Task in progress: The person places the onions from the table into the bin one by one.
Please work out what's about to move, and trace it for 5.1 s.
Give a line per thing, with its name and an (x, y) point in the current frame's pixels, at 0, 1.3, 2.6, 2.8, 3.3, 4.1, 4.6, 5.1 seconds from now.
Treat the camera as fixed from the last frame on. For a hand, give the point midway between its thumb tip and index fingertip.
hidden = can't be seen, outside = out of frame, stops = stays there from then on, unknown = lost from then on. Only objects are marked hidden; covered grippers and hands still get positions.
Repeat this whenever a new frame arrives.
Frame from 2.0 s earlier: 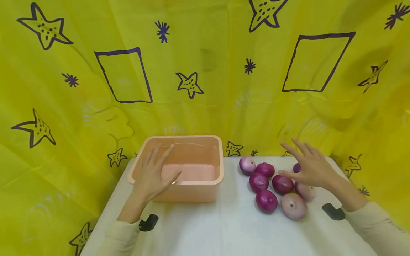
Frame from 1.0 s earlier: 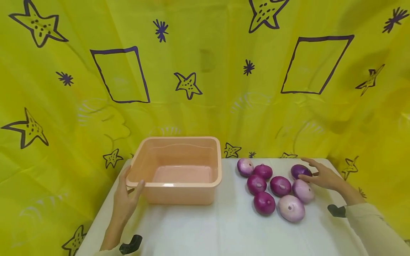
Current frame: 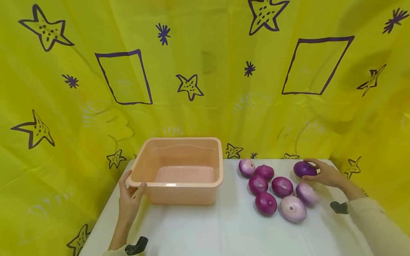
dark purple onion: (305, 169) (245, 133) (192, 152) (195, 171) stops
right hand: (307, 171) (247, 134) (192, 144) (193, 142) (223, 144) (294, 161) (311, 172) (312, 190)

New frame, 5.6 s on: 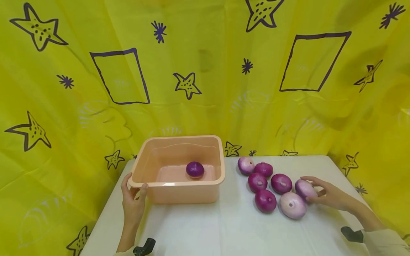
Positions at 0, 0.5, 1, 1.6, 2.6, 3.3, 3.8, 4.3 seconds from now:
pale purple onion: (306, 191) (307, 186) (305, 159) (296, 139) (216, 134) (189, 142) (175, 174) hidden
right hand: (308, 188) (308, 185) (307, 159) (296, 140) (215, 134) (188, 144) (186, 143) (206, 144)

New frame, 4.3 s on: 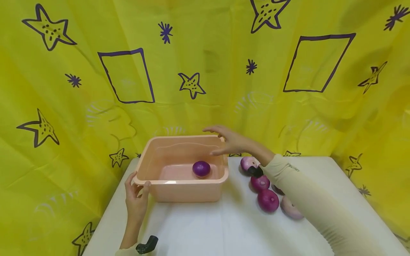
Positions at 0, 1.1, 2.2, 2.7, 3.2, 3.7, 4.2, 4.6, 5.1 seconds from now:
large pale pink onion: (291, 209) (291, 209) (295, 204) (293, 178) (288, 151) (276, 141) (237, 135) (206, 138) (188, 144)
right hand: (210, 143) (294, 190) (297, 203) (296, 179) (291, 152) (279, 143) (239, 136) (208, 139) (189, 145)

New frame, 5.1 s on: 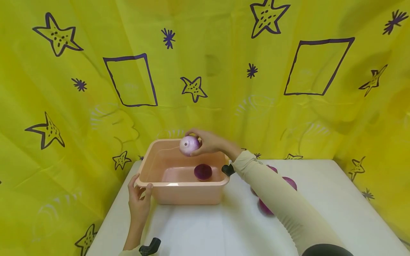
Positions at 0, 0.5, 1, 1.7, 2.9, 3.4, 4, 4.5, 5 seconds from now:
large pale pink onion: (190, 146) (184, 160) (184, 170) stops
magenta onion: (290, 183) (290, 183) (290, 183) (290, 183) (290, 183) (287, 183) (287, 183) (278, 164) (266, 141)
right hand: (191, 147) (183, 149) (190, 145) (239, 147) (289, 182) (288, 186) (286, 184) (278, 165) (268, 143)

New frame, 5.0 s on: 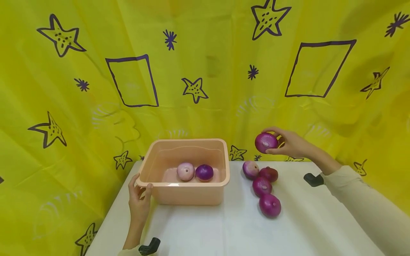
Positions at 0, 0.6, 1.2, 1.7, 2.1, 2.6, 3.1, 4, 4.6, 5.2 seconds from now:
magenta onion: (266, 143) (237, 136) (193, 142) (183, 149) (187, 162) (192, 178) stops
right hand: (268, 144) (238, 137) (193, 143) (183, 150) (182, 148) (191, 146) (225, 151) (269, 188) (273, 206) (273, 205)

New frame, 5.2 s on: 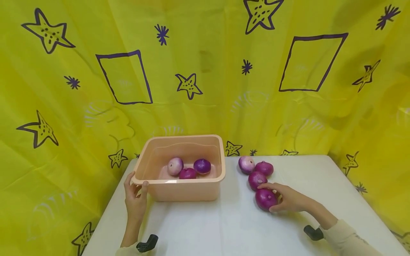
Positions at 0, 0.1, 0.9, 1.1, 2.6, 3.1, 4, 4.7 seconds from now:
magenta onion: (267, 199) (267, 197) (264, 156) (263, 145) (191, 141) (184, 145) (181, 166) (181, 166)
right hand: (268, 199) (268, 197) (265, 157) (263, 147) (190, 142) (184, 145) (187, 141) (230, 142)

